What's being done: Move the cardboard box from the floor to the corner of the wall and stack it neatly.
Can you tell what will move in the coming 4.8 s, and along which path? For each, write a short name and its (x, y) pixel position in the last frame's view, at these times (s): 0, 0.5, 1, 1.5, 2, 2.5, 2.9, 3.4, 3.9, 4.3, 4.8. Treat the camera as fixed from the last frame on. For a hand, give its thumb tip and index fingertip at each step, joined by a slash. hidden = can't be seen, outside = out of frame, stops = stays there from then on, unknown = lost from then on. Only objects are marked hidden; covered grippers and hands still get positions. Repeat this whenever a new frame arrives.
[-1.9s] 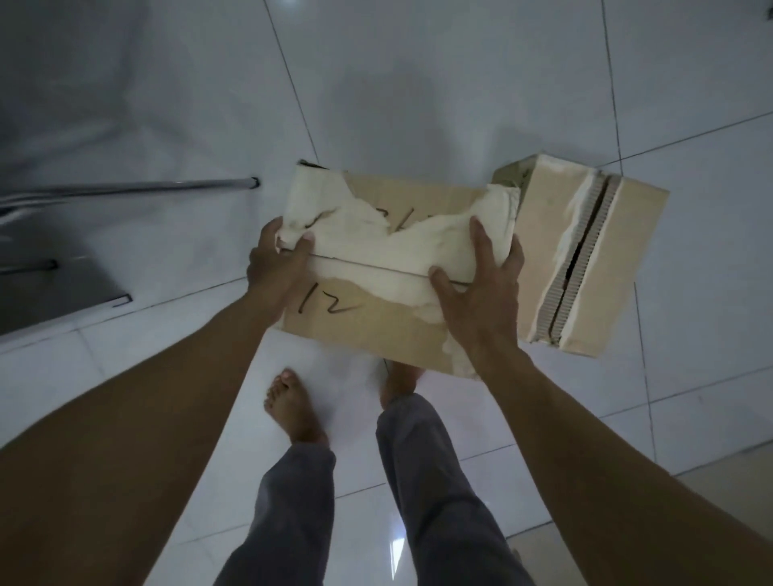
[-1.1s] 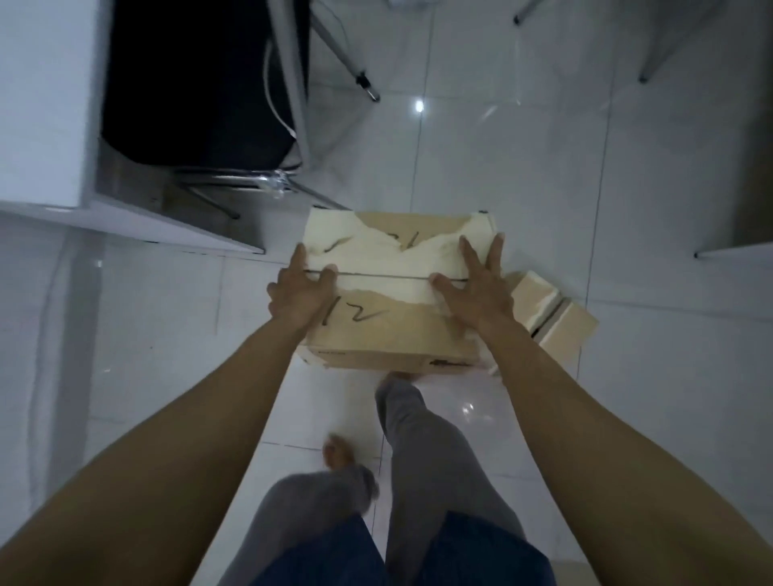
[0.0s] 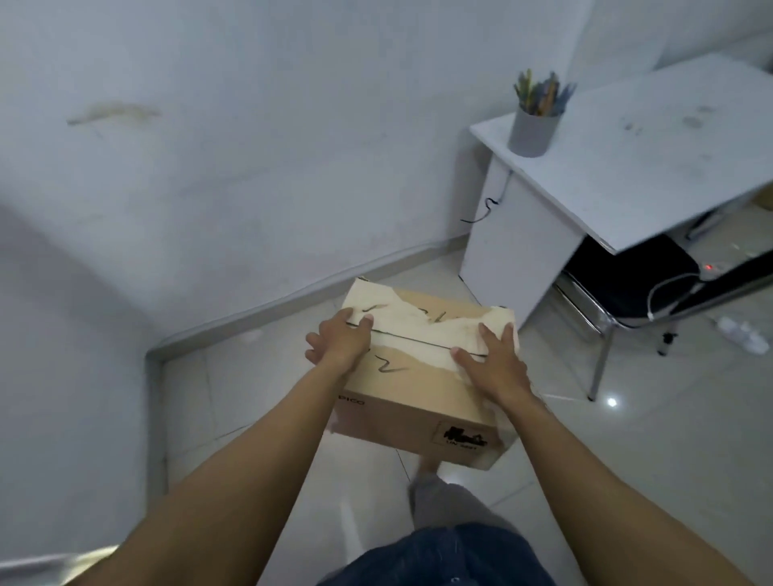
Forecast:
cardboard box with handwritten numbers: (425, 366) (350, 346) (310, 322) (257, 329) (224, 343) (251, 361) (261, 373) (240, 373) (210, 371) stops
left hand: (368, 313)/(351, 309) (277, 302)/(261, 304) (239, 275)/(220, 283) (178, 287)/(156, 294) (159, 315)/(140, 312) (204, 348)/(187, 343) (223, 374)/(202, 364) (227, 381)/(213, 361) (210, 377)/(196, 372) (214, 373)/(206, 369) (174, 324)/(166, 316)
right hand: (454, 347)/(482, 324) (359, 317)/(377, 294) (305, 276)/(319, 257) (240, 298)/(255, 271) (194, 300)/(220, 284) (238, 342)/(246, 320) (253, 361)/(253, 336) (235, 364)/(240, 336) (215, 358)/(220, 340) (212, 364)/(215, 354) (191, 323)/(188, 302)

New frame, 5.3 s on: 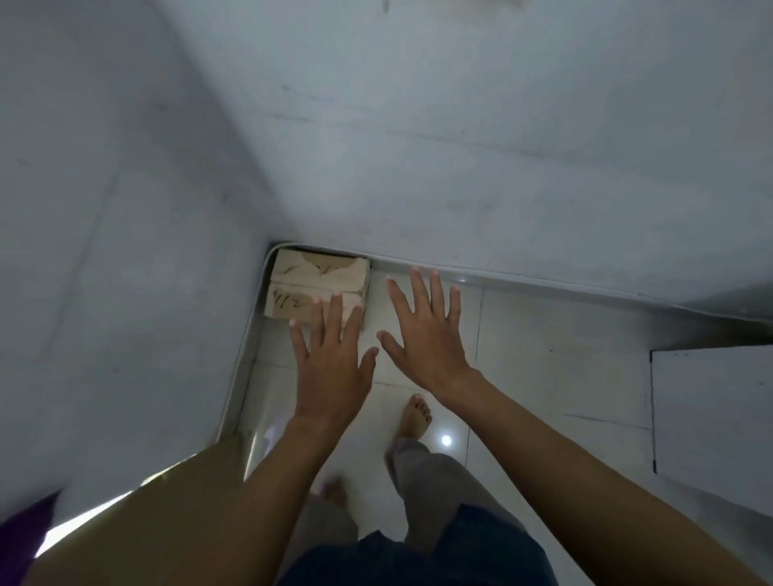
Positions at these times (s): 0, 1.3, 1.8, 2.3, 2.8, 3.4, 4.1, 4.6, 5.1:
left hand: (375, 347)/(355, 305) outside outside outside outside outside outside outside outside
right hand: (379, 326)/(392, 275) outside outside outside outside outside outside outside outside

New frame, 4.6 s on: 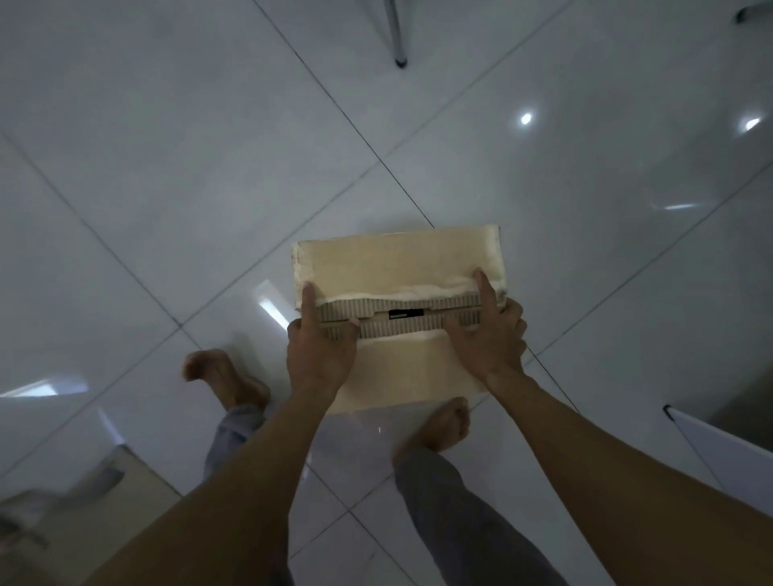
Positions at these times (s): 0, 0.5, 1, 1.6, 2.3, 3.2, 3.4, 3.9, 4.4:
cardboard box with torn corrugated seam: (401, 315) (108, 184) hidden hidden hidden hidden hidden outside outside
left hand: (352, 316)/(304, 283) outside unknown
right hand: (441, 314)/(481, 269) (164, 200)/(212, 82) unknown

